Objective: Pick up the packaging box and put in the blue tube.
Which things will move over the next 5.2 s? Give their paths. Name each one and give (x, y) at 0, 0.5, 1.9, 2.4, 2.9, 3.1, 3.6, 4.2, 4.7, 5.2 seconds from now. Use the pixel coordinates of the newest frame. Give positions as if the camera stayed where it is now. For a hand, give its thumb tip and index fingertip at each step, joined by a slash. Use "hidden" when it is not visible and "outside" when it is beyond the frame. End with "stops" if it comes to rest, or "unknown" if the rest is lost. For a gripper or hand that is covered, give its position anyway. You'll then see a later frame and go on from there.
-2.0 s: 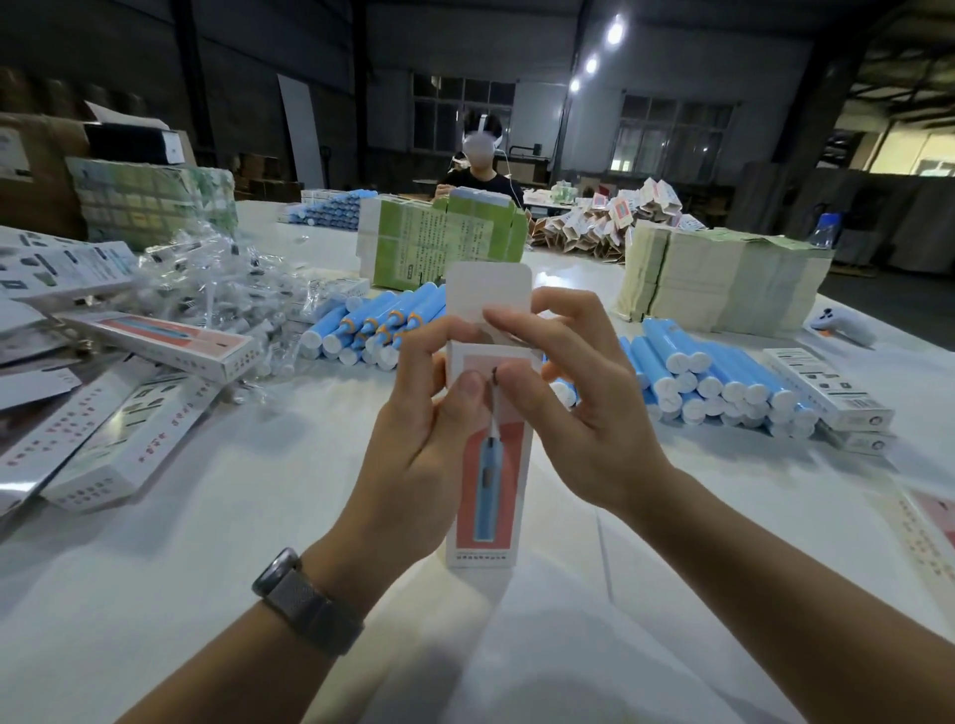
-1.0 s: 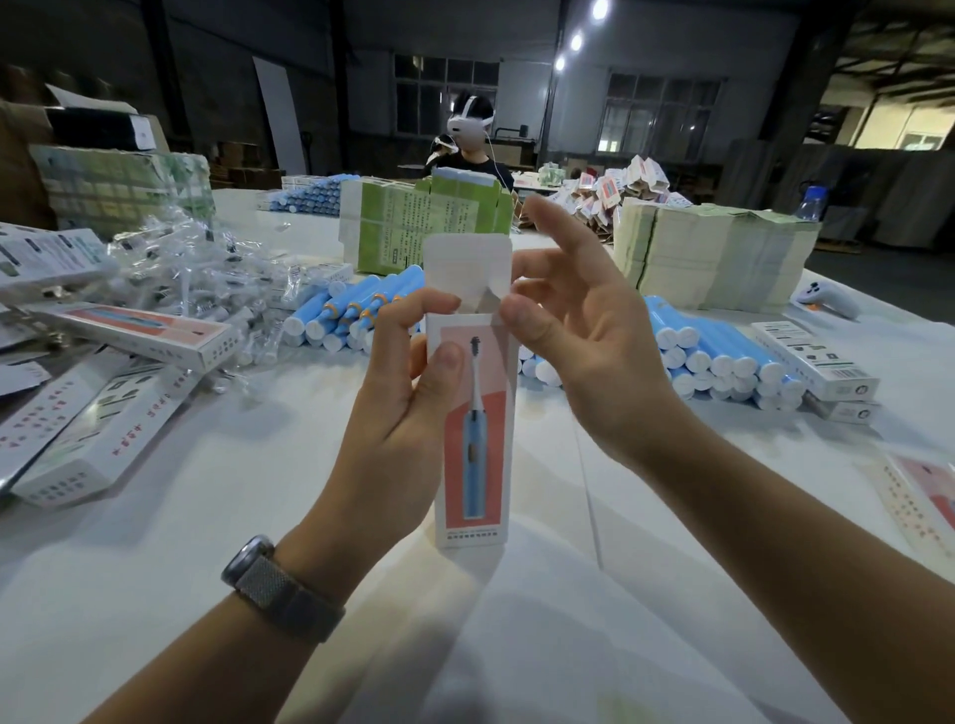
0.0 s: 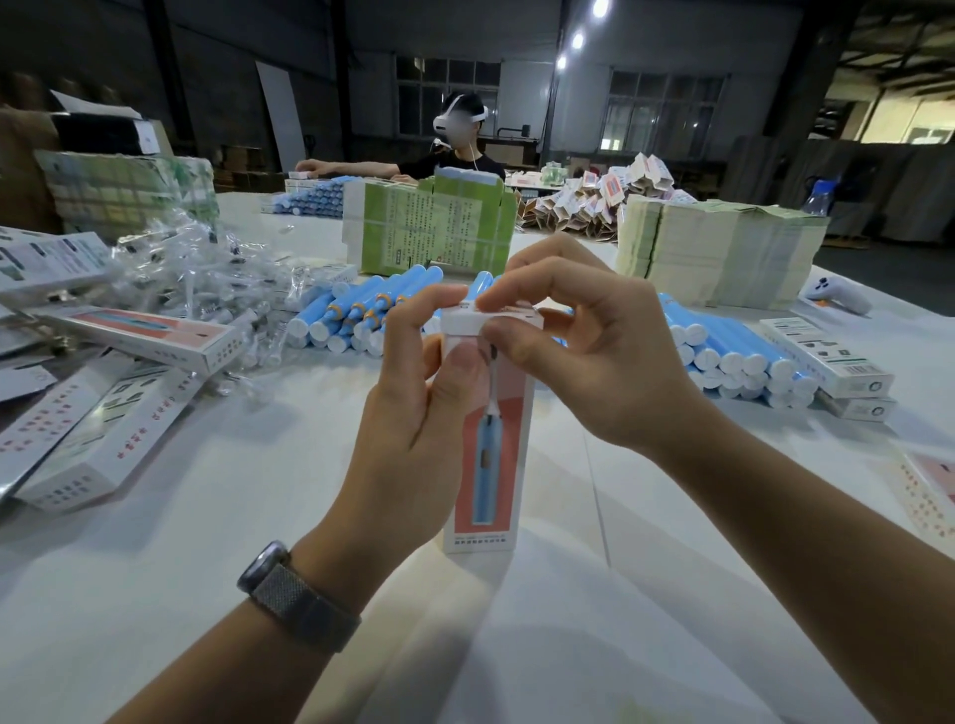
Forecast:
white and pink toothbrush box: (57, 419) (57, 419) (57, 419) (57, 419) (57, 419) (57, 419) (57, 419) (51, 432) (60, 384) (446, 400)
left hand: (465, 339)/(480, 296) (476, 347)/(478, 271) (444, 367)/(478, 284) unknown
right hand: (486, 326)/(477, 304) (501, 303)/(496, 294) (467, 334)/(467, 286) unknown

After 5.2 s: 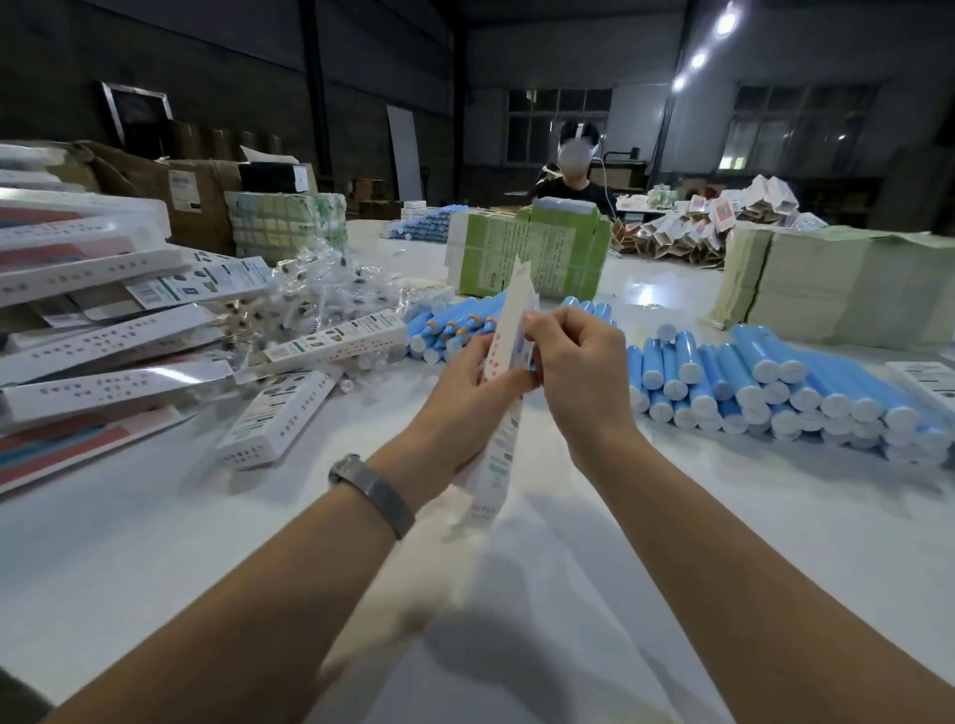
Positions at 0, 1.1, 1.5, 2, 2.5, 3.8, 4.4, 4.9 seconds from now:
white and pink toothbrush box: (503, 396) (477, 388) (490, 387) (516, 401) (525, 402) (509, 377) (504, 367) (520, 375)
blue toothbrush handle tube: hidden hidden hidden hidden hidden (680, 196) (551, 334) hidden
left hand: (544, 374)/(535, 350) (546, 412)/(566, 343) (549, 418)/(558, 353) (554, 456)/(571, 381) (551, 467)/(583, 410) (522, 389)/(588, 409) (547, 368)/(599, 385) (539, 360)/(590, 379)
right hand: (529, 316)/(522, 345) (525, 319)/(569, 294) (532, 315)/(565, 308) (614, 283)/(617, 309) (616, 384)/(626, 362) (595, 283)/(655, 191) (558, 327)/(567, 290) (559, 325)/(575, 350)

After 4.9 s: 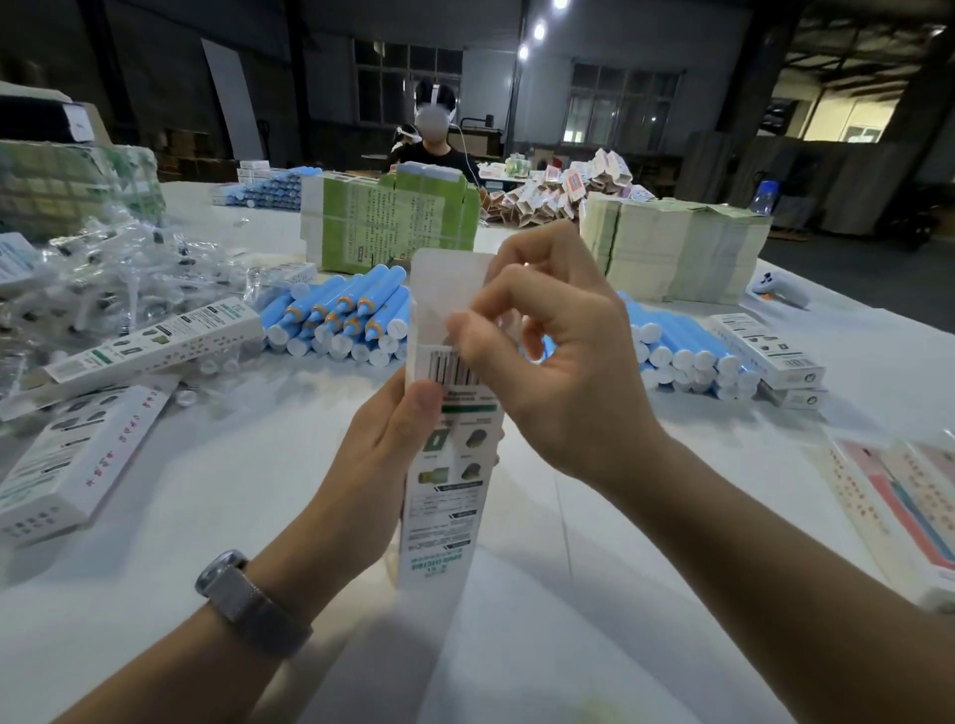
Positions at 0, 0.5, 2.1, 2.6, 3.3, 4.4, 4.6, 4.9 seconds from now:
white and pink toothbrush box: (448, 463) (439, 458) hidden (401, 468) (399, 471) (405, 470) (395, 469) (392, 471)
brush head in clear wrapper: hidden hidden hidden (440, 226) (401, 316) hidden hidden hidden
left hand: (436, 365)/(490, 373) (444, 407)/(488, 375) unknown
right hand: (451, 316)/(472, 342) (508, 244)/(503, 274) unknown

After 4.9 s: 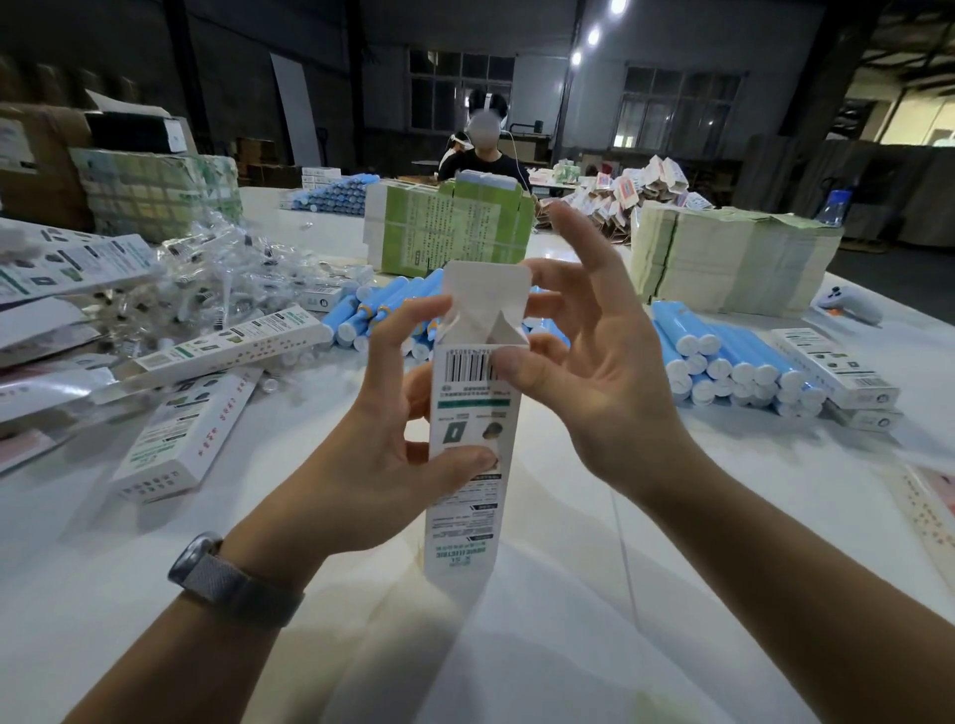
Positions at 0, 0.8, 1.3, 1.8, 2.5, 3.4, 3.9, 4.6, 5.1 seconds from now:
white and pink toothbrush box: (472, 455) (479, 454) (484, 457) (477, 455) (469, 454) (465, 458) (473, 442) (698, 355) outside
left hand: (487, 450)/(452, 307) (494, 447)/(470, 319) (497, 453)/(477, 333) (497, 456)/(471, 305) (489, 445)/(468, 328) (487, 449)/(468, 343) (494, 436)/(459, 343) (492, 471)/(451, 340) (488, 466)/(475, 349)
right hand: (496, 349)/(542, 217) (480, 353)/(479, 325) (495, 352)/(490, 339) (487, 326)/(496, 331) (493, 345)/(472, 304) (490, 348)/(496, 347) (469, 417)/(479, 312) (728, 420)/(698, 292) outside

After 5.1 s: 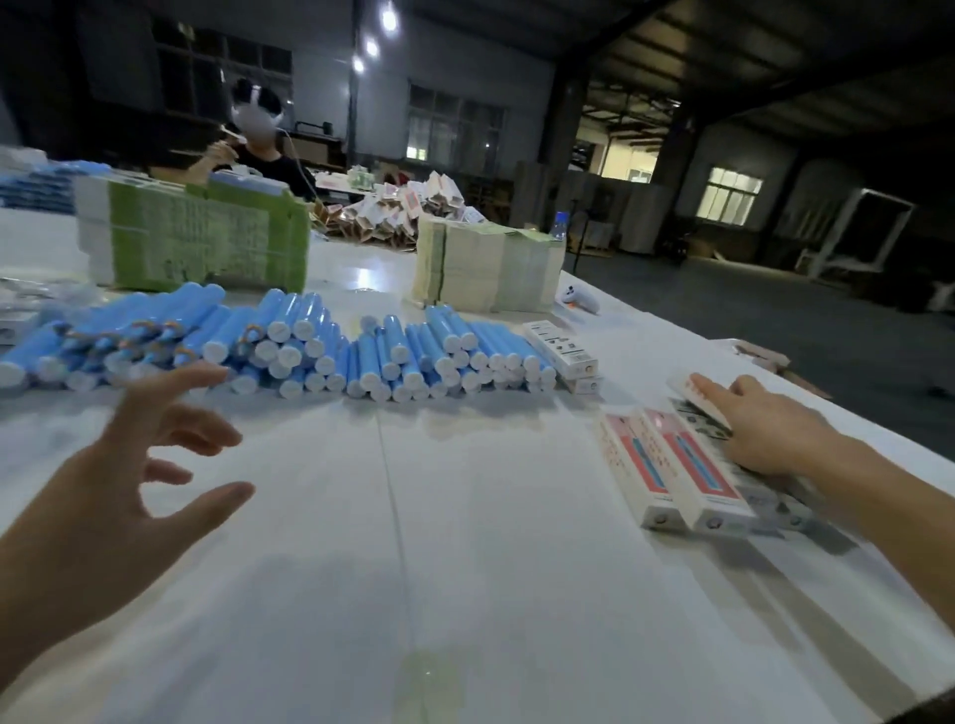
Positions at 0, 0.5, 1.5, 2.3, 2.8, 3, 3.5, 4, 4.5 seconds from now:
white and pink toothbrush box: (713, 409) hidden hidden hidden hidden hidden (729, 423) stops
white and pink toothbrush box: outside outside outside outside outside (86, 362) (386, 400) (417, 396) (444, 424)
left hand: (241, 496)/(210, 372) (163, 471)/(209, 441) (87, 473)/(128, 445) outside outside (50, 354)/(71, 313) (391, 397)/(387, 327) (447, 434)/(420, 372) (442, 440)/(438, 396)
right hand: (704, 438)/(690, 371) (410, 407)/(413, 419) (102, 384)/(88, 388) (29, 420)/(26, 394) (68, 406)/(62, 376) (151, 398)/(126, 289) (366, 421)/(356, 361) (424, 432)/(410, 384) (432, 308)/(429, 303)

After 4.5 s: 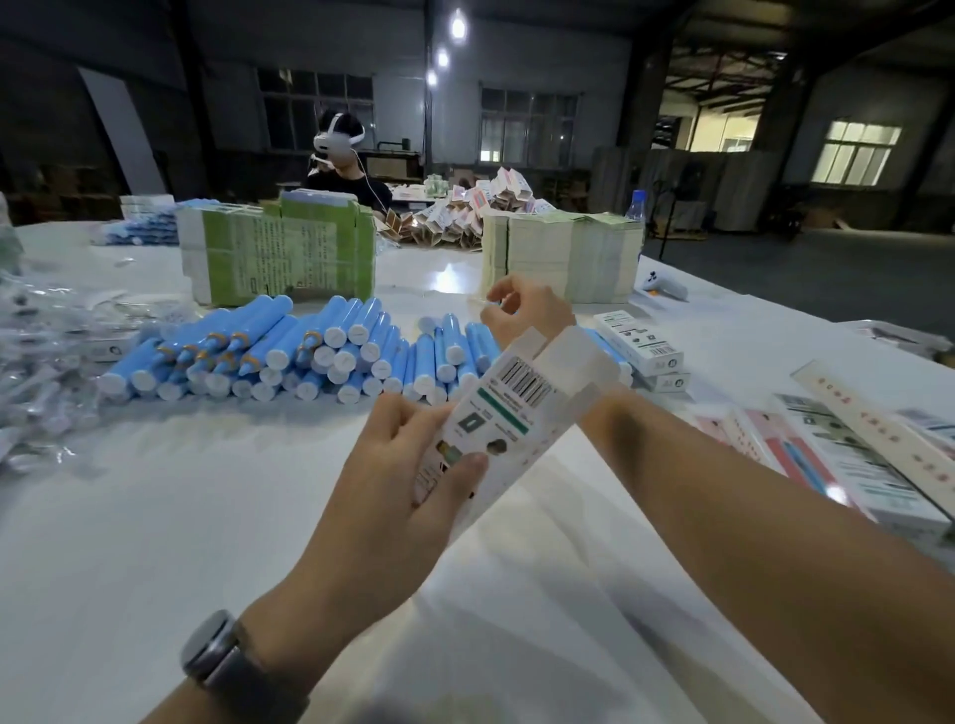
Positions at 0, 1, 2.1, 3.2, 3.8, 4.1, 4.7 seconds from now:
white and pink toothbrush box: (485, 433) (441, 442) (446, 438) (438, 452) (336, 446) (218, 438) (217, 437)
blue toothbrush handle tube: hidden (511, 247) (464, 246) hidden hidden hidden hidden
left hand: (481, 452)/(483, 400) (458, 471)/(428, 421) (458, 463)/(422, 412) (442, 476)/(429, 430) (274, 359)/(338, 358) (155, 373)/(171, 372) (74, 391)/(74, 388)
right hand: (485, 303)/(482, 298) (496, 266)/(490, 271) (437, 274)/(444, 262) (418, 394)/(438, 288) (305, 447)/(339, 362) (173, 433)/(215, 356) (175, 440)/(212, 363)

